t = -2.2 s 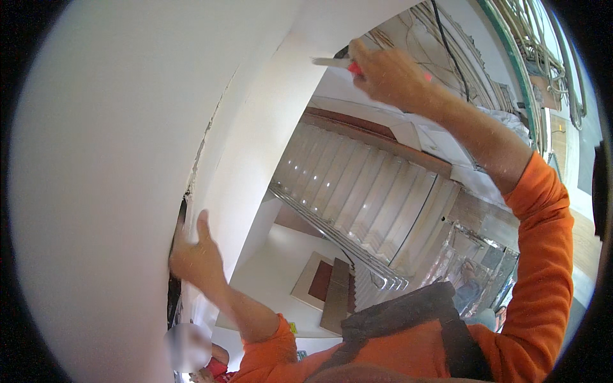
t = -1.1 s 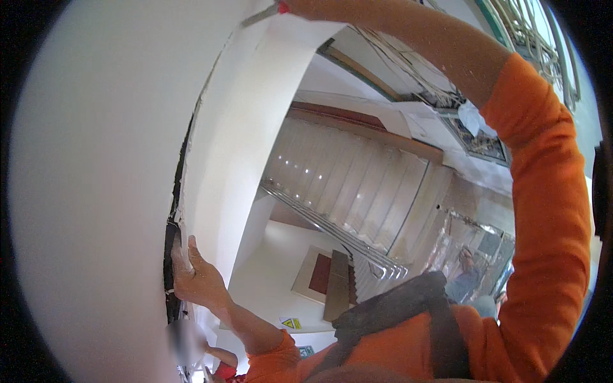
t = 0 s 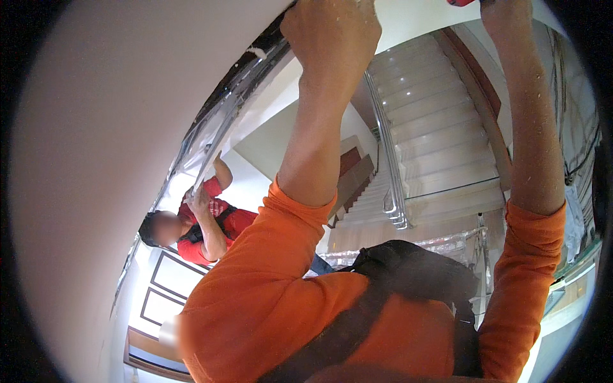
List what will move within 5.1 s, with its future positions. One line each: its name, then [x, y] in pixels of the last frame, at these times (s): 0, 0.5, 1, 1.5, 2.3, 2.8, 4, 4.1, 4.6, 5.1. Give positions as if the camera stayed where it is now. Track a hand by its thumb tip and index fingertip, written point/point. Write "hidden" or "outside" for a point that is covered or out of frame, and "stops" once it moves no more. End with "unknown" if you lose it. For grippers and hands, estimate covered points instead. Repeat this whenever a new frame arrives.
red utility knife: [462, 2] [510, 14] hidden hidden hidden outside hidden hidden hidden hidden
long white drywall strip: [287, 75] [377, 11] outside outside [372, 4] [392, 8] [397, 11] [397, 12] [401, 9] [402, 11]
left hand: outside outside outside outside [344, 5]/[315, 4] [354, 4]/[324, 2] [357, 3]/outside [356, 5]/outside [355, 10]/outside [361, 5]/outside

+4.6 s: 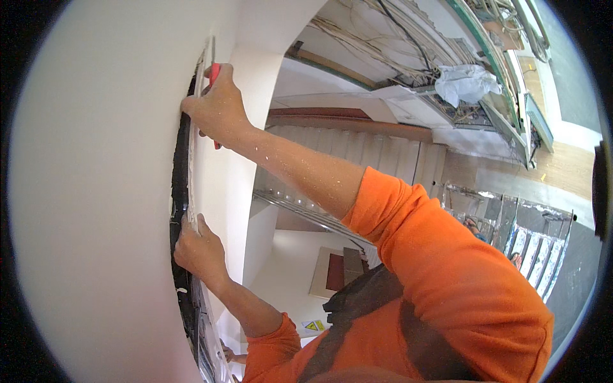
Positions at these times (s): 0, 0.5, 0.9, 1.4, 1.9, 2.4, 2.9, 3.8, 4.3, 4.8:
red utility knife: [216, 80] [222, 76] [242, 74] [236, 70] [244, 120] [253, 37] [244, 15] [287, 51] [244, 40] [247, 82]
long white drywall strip: [211, 196] [211, 197] [209, 191] [208, 192] [207, 194] [207, 193] [203, 195] [213, 155] [211, 148] [214, 153]
left hand: [198, 216]/[187, 216] [196, 211]/[187, 212] [194, 215]/[183, 216] [194, 215]/[184, 214] [194, 215]/[182, 216] [195, 214]/[184, 214] [194, 220]/[184, 223] [196, 147]/[179, 146] [192, 153]/[181, 150] [195, 155]/[187, 150]
right hand: [192, 104]/[215, 79] [194, 87]/[217, 69] [230, 43]/[226, 48] [217, 44]/[217, 47] [217, 85]/[220, 92] [248, 42]/[257, 29] [245, 16]/[252, 4] [274, 27]/[275, 35] [232, 15]/[231, 19] [231, 44]/[233, 50]

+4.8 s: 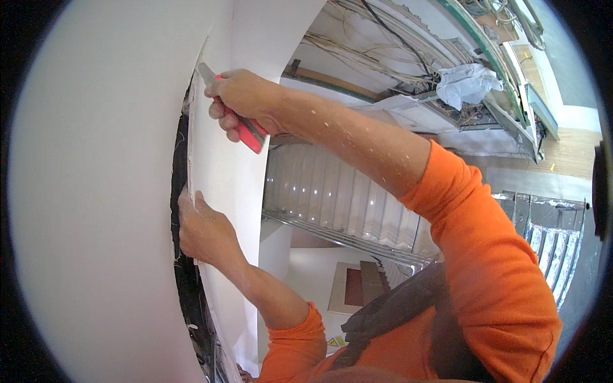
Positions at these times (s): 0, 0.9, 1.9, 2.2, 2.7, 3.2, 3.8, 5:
red utility knife: [238, 115] [255, 52] [223, 64] [227, 43] [231, 37] [234, 34] [264, 22] outside
long white drywall strip: [213, 190] [214, 181] [220, 183] [221, 182] [229, 177] [234, 173] [226, 157] [233, 168]
left hand: [194, 194]/[185, 189] [198, 198]/[188, 189] [203, 198]/[194, 187] [203, 196]/[194, 185] [215, 197]/[204, 186] [225, 201]/[212, 192] [226, 187]/[214, 176] [229, 192]/[216, 183]
right hand: [216, 76]/[219, 82] [238, 29]/[235, 34] [194, 73]/[221, 51] [200, 54]/[228, 34] [205, 51]/[231, 31] [211, 49]/[234, 31] outside outside

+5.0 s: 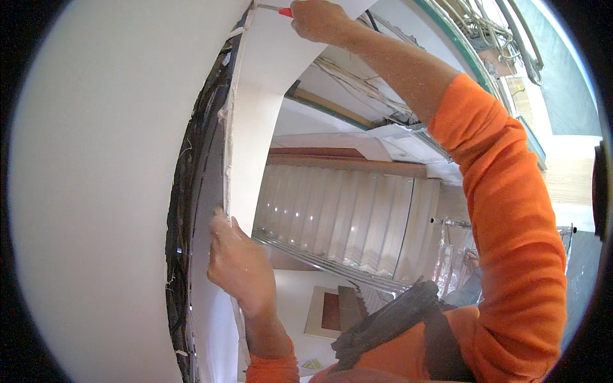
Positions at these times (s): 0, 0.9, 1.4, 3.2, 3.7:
red utility knife: [286, 11] [268, 30] [288, 72] [382, 198] hidden
long white drywall strip: [238, 196] [225, 198] [222, 200] [342, 267] [398, 292]
left hand: [231, 222]/[217, 211] [224, 229]/[210, 216] [225, 228]/[208, 222] [323, 298]/[312, 290] [398, 304]/[397, 299]
right hand: [293, 14]/[298, 8] [256, 7]/[256, 12] [262, 45]/[269, 54] [359, 169]/[365, 165] [555, 286]/[556, 281]

